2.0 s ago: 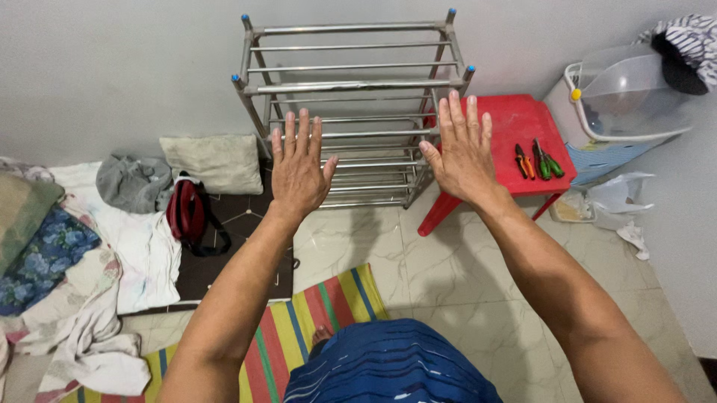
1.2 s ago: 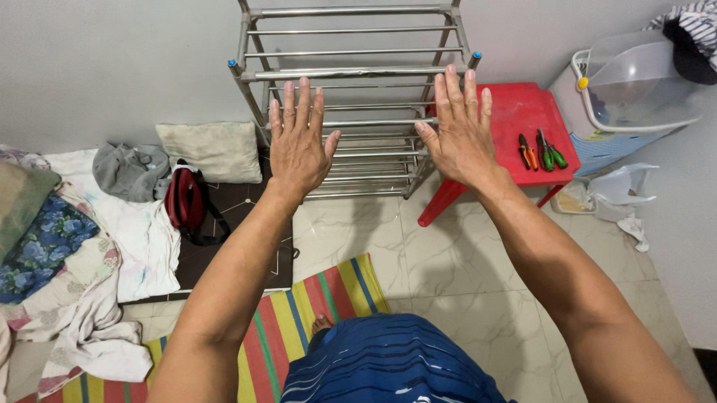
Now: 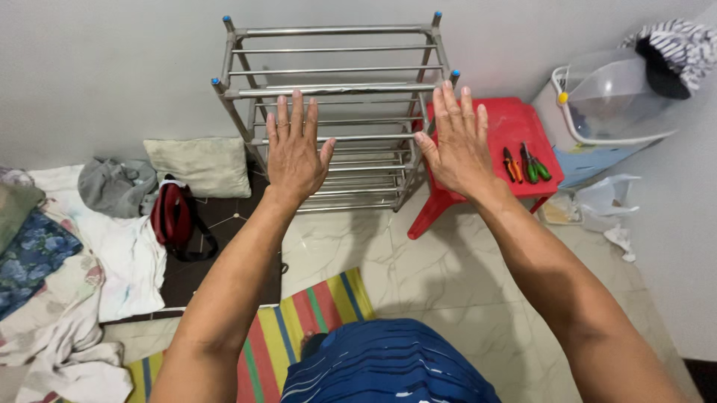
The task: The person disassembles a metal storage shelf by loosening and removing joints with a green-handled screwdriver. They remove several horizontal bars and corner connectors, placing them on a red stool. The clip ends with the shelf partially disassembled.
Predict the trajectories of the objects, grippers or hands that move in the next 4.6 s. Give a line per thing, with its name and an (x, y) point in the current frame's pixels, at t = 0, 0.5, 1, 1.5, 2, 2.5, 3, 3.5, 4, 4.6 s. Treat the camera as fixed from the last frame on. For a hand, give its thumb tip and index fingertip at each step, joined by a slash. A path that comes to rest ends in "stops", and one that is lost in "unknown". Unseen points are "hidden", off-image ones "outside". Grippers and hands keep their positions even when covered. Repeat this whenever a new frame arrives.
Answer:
left hand: (333, 140)/(312, 99) (346, 137)/(324, 100) (322, 119)/(301, 90) (311, 125)/(298, 90) (314, 126)/(291, 85) (315, 136)/(291, 92) (319, 140)/(295, 91) (319, 137)/(295, 89) (269, 153)/(236, 129) (219, 121)/(208, 112)
right hand: (418, 136)/(441, 89) (426, 123)/(445, 81) (401, 110)/(414, 75) (435, 104)/(444, 93) (475, 73)/(472, 73) (455, 78)/(449, 77) (456, 76)/(451, 77) (455, 75)/(455, 75) (354, 98)/(350, 90) (226, 99)/(237, 98)

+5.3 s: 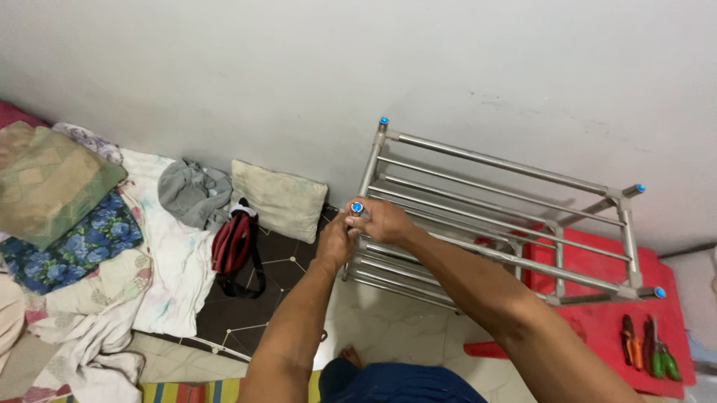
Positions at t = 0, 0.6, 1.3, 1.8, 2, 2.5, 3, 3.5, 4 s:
left hand: (355, 228)/(352, 206) (356, 231)/(354, 215) (355, 218)/(362, 218) (353, 215)/(357, 219) (353, 216)/(360, 219) (352, 215)/(355, 212) (349, 222)/(358, 216) (350, 222)/(359, 217) (341, 212)/(355, 220)
right hand: (346, 221)/(348, 211) (347, 220)/(351, 212) (352, 223)/(370, 203) (362, 223)/(369, 211) (365, 223)/(369, 209) (357, 213)/(365, 217) (349, 201)/(360, 221) (348, 202)/(361, 222) (352, 190)/(357, 209)

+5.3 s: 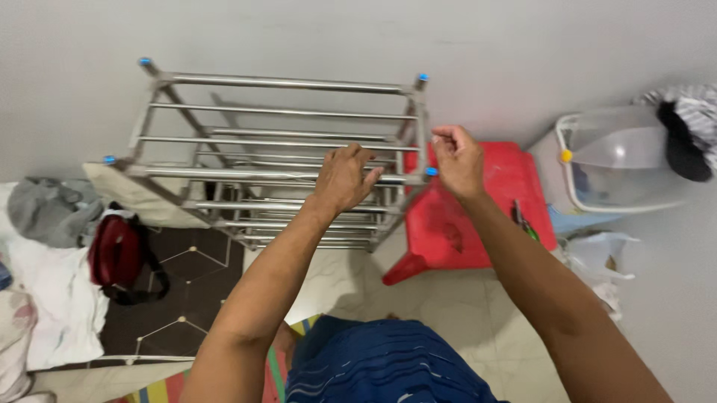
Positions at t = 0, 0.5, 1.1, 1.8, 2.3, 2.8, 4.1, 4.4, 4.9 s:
left hand: (380, 171)/(372, 158) (435, 196)/(412, 182) (430, 190)/(408, 183) (421, 139)/(410, 115) (438, 122)/(418, 102) (438, 122)/(422, 121) (432, 119)/(411, 109) (440, 168)/(426, 166) (443, 193)/(429, 179)
right hand: (437, 138)/(436, 132) (409, 205)/(406, 198) (406, 206)/(401, 199) (420, 163)/(416, 159) (409, 130)/(405, 148) (406, 135)/(396, 140) (432, 129)/(420, 149) (438, 162)/(422, 169) (436, 172)/(422, 173)

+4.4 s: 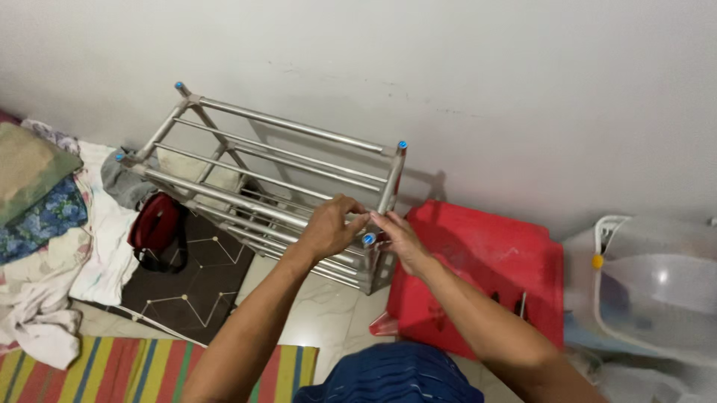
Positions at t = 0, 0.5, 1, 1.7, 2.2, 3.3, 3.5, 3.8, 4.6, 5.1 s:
green-handled screwdriver: (522, 307) (522, 307) (522, 307) (522, 307) (522, 307) (524, 320) (507, 316) (437, 300) (204, 282) (187, 237)
left hand: (367, 220)/(360, 214) (373, 246)/(367, 228) (395, 257)/(395, 229) (497, 354)/(506, 328) (493, 353)/(495, 326) (510, 348)/(509, 332) (512, 334)/(504, 322) (453, 312)/(440, 301) (183, 287)/(168, 278) (164, 233)/(162, 230)
right hand: (378, 214)/(371, 217) (374, 223)/(374, 221) (419, 263)/(415, 262) (567, 362)/(563, 352) (550, 356)/(548, 354) (516, 339)/(530, 338) (506, 336)/(518, 330) (446, 328)/(454, 310) (204, 310)/(201, 287) (191, 263)/(190, 247)

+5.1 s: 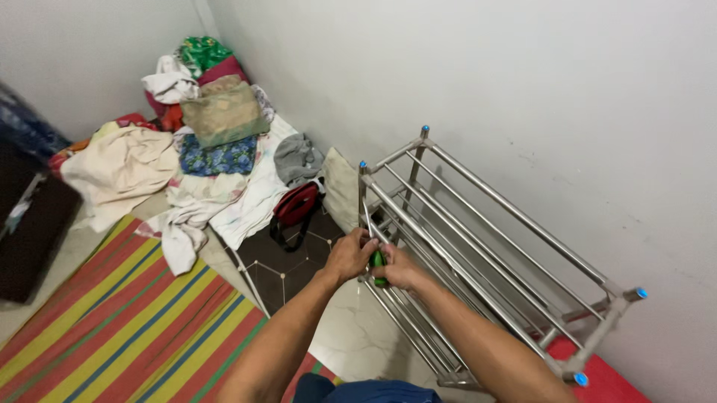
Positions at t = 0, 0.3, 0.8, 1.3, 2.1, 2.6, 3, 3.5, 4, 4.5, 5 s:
green-handled screwdriver: (374, 249) (367, 223) (365, 176) (366, 189) (371, 181) stops
left hand: (376, 241)/(368, 235) (356, 199)/(356, 183) (349, 186)/(359, 174) (356, 193)/(359, 186) (365, 173)/(374, 168) stops
right hand: (371, 273)/(372, 257) (363, 236)/(367, 231) (358, 177)/(367, 180) (366, 211)/(366, 208) (360, 195)/(356, 192) (359, 192)/(354, 190) (357, 187)/(353, 187) (357, 193)/(353, 192) (354, 189)/(350, 187) stops

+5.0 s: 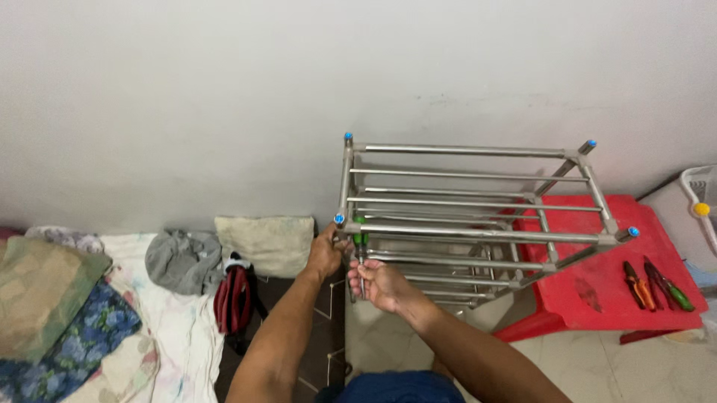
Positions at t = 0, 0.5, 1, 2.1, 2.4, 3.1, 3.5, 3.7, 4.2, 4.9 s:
green-handled screwdriver: (361, 249) (362, 253) (368, 245) (373, 182) (363, 181) (364, 179) (364, 178) (371, 191) (375, 238) (357, 258)
left hand: (345, 244)/(346, 227) (345, 244)/(344, 228) (346, 246)/(348, 232) (346, 184)/(342, 163) (346, 177)/(346, 162) (342, 175)/(347, 168) (344, 172)/(348, 165) (344, 181)/(344, 164) (338, 244)/(352, 236) (343, 247)/(343, 227)
right hand: (359, 267)/(352, 267) (363, 270)/(355, 271) (368, 263)/(360, 261) (373, 208)/(366, 198) (367, 204)/(361, 196) (366, 205)/(359, 197) (368, 204)/(360, 195) (374, 211)/(368, 204) (382, 255)/(381, 260) (354, 275)/(347, 273)

